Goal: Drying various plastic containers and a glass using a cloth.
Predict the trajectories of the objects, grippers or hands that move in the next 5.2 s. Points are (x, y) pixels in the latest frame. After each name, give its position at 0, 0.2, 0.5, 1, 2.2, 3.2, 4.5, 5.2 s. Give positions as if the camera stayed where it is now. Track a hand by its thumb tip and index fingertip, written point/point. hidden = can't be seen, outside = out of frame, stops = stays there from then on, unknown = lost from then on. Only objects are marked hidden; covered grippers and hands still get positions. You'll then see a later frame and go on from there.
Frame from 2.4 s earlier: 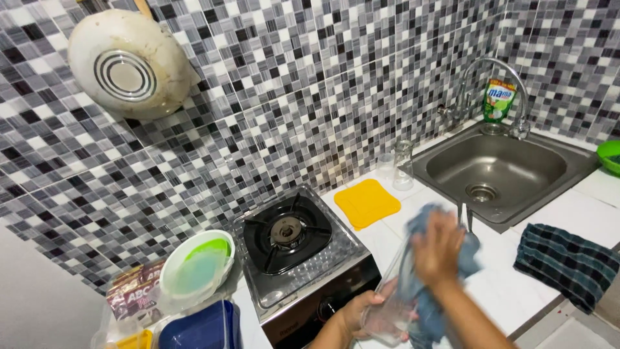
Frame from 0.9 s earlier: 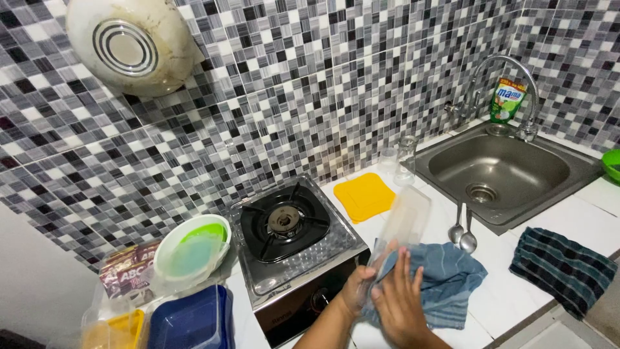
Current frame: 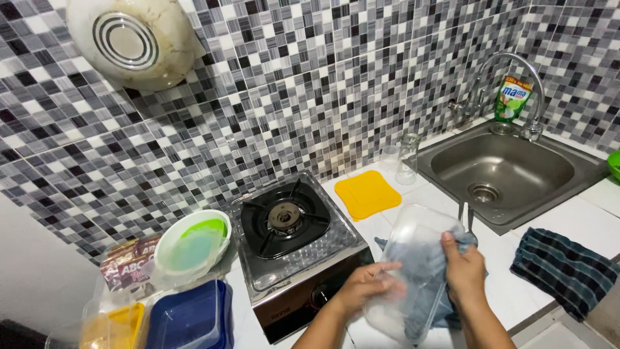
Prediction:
blue striped cloth: (431, 281) (439, 282) (448, 276) (451, 279) (447, 271) (437, 283) (442, 264) (421, 262)
large clear plastic lid: (412, 271) (406, 266) (405, 271) (402, 288) (400, 276) (340, 234) (408, 263) (197, 239)
left hand: (389, 284)/(398, 267) (381, 283)/(389, 247) (385, 309)/(399, 256) (383, 314)/(403, 266) (390, 260)/(398, 236) (345, 260)/(350, 232) (444, 307)/(435, 268) (197, 259)/(173, 239)
right hand: (447, 235)/(442, 242) (466, 236)/(466, 238) (388, 274)/(389, 248) (408, 241)/(420, 215) (399, 258)/(406, 233) (382, 314)/(383, 286) (435, 225)/(433, 214) (414, 274)/(410, 261)

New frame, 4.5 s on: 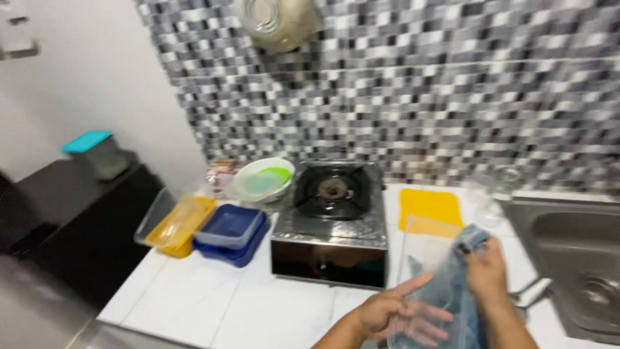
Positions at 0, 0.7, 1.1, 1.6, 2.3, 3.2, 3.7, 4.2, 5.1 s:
blue striped cloth: (455, 291) (455, 293) (462, 323) (471, 302) (457, 274) (457, 314) (454, 293) (452, 283) (441, 259)
large clear plastic lid: (426, 276) (260, 173) (249, 181) (258, 180) stops
square yellow plastic lid: (430, 211) (430, 211) (430, 211) (430, 211) (439, 212) (423, 214) (446, 247) (438, 253) (431, 220)
left hand: (408, 309)/(427, 278) (249, 179)/(242, 159) (284, 177)/(286, 160) (455, 220)/(445, 204) (422, 207)/(403, 209) (412, 234)/(413, 217) (419, 286)/(445, 245) (411, 290)/(445, 248) (405, 230)/(427, 230)
right hand: (468, 250)/(472, 238) (440, 300)/(444, 286) (460, 309)/(469, 304) (488, 240)/(509, 232) (458, 220)/(471, 224) (474, 298)/(468, 289) (481, 235)/(502, 215) (487, 225)/(509, 208) (417, 238)/(437, 215)

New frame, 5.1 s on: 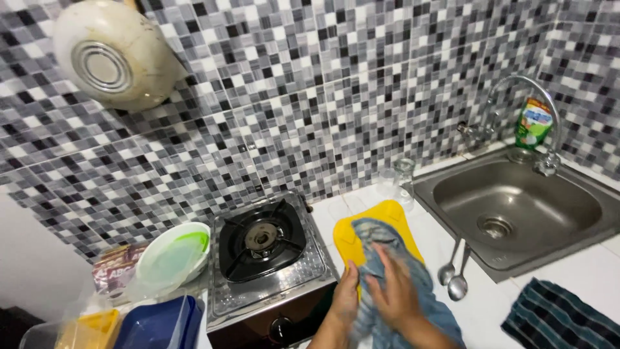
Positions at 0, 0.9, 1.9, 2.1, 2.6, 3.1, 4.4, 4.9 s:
blue striped cloth: (399, 286) (392, 300) (411, 293) (413, 291) (413, 286) (397, 283) (422, 284) (387, 340)
square yellow plastic lid: (373, 242) (367, 248) (372, 278) (381, 291) (370, 262) (372, 228) (386, 245) (380, 283)
left hand: (354, 262)/(372, 253) (353, 273)/(365, 258) (368, 311)/(370, 279) (352, 294)/(376, 281) (355, 289)/(378, 285) (352, 267)/(361, 251) (388, 279)/(398, 266) outside/(365, 316)
right hand: (371, 272)/(381, 243) (369, 299)/(364, 272) (399, 234)/(406, 221) (401, 239)/(408, 233) (388, 261)/(400, 231) (430, 286)/(444, 253) (405, 246)/(408, 223) (374, 338)/(342, 301)

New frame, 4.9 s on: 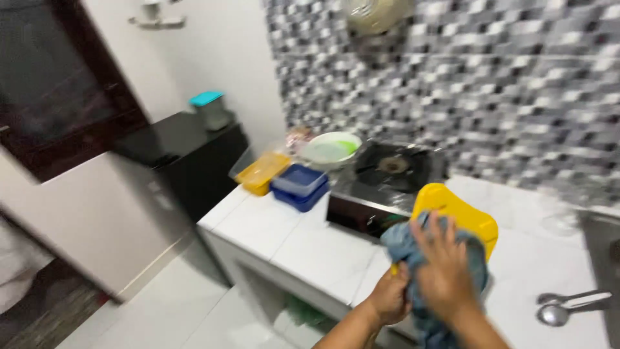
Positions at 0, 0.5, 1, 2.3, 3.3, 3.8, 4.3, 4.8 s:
blue striped cloth: (434, 271) (387, 325) outside outside hidden hidden outside outside
square yellow plastic lid: (453, 225) (353, 304) outside outside outside outside outside outside
left hand: (410, 268)/(428, 253) (336, 336)/(365, 314) outside outside outside outside outside outside
right hand: (425, 267)/(415, 223) (386, 276)/(394, 241) (371, 348)/(363, 313) outside unknown

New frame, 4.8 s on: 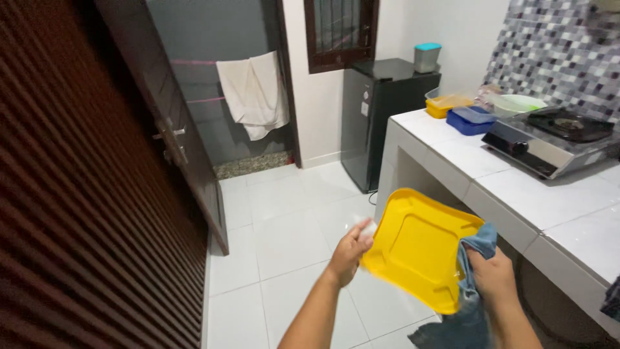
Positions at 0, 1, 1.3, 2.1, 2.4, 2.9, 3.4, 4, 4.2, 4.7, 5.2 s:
blue striped cloth: (467, 296) (369, 253) (361, 264) (326, 278) (321, 295) (307, 279) (278, 281) (280, 300) (293, 304) (381, 294) (449, 336)
square yellow plastic lid: (421, 250) (356, 278) (339, 274) (299, 280) (293, 278) (283, 267) (256, 256) (263, 288) (281, 287) (345, 295) (404, 279)
left hand: (372, 240)/(371, 221) (347, 307)/(360, 263) (332, 306)/(343, 260) (285, 293)/(304, 268) (272, 294)/(304, 272) (264, 279)/(290, 255) (234, 268)/(261, 246) (238, 300)/(273, 273) (247, 299)/(282, 273) (326, 311)/(345, 280) (381, 293)/(406, 274)
right hand: (470, 246)/(468, 242) (346, 262)/(349, 230) (337, 262)/(348, 222) (309, 268)/(324, 231) (292, 296)/(293, 255) (285, 260)/(297, 217) (257, 251)/(276, 212) (251, 285)/(256, 242) (258, 295)/(255, 257) (351, 284)/(368, 238) (422, 308)/(451, 273)

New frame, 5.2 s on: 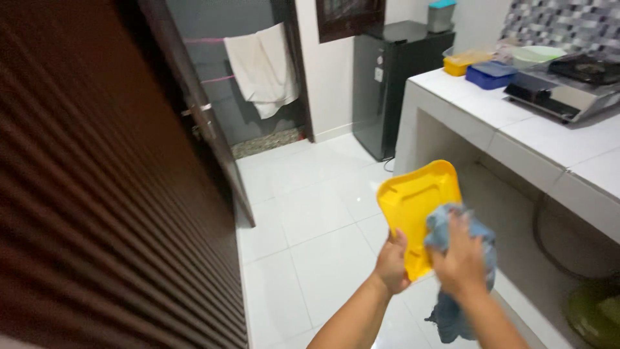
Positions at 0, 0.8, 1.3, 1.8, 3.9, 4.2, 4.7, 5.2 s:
blue striped cloth: (457, 262) (387, 158) (465, 126) (522, 75) (607, 74) outside stops
square yellow plastic lid: (418, 215) (405, 121) (445, 105) (499, 96) (540, 19) (557, 6) stops
left hand: (400, 227)/(420, 213) (373, 134)/(410, 131) (425, 131)/(435, 119) (476, 137)/(497, 125) (534, 41)/(543, 34) (571, 59)/(599, 53) (572, 94)/(590, 94) (603, 78)/outside
right hand: (433, 243)/(458, 211) (396, 191)/(404, 159) (492, 134)/(496, 129) (515, 103)/(544, 81) (603, 146)/outside outside outside outside

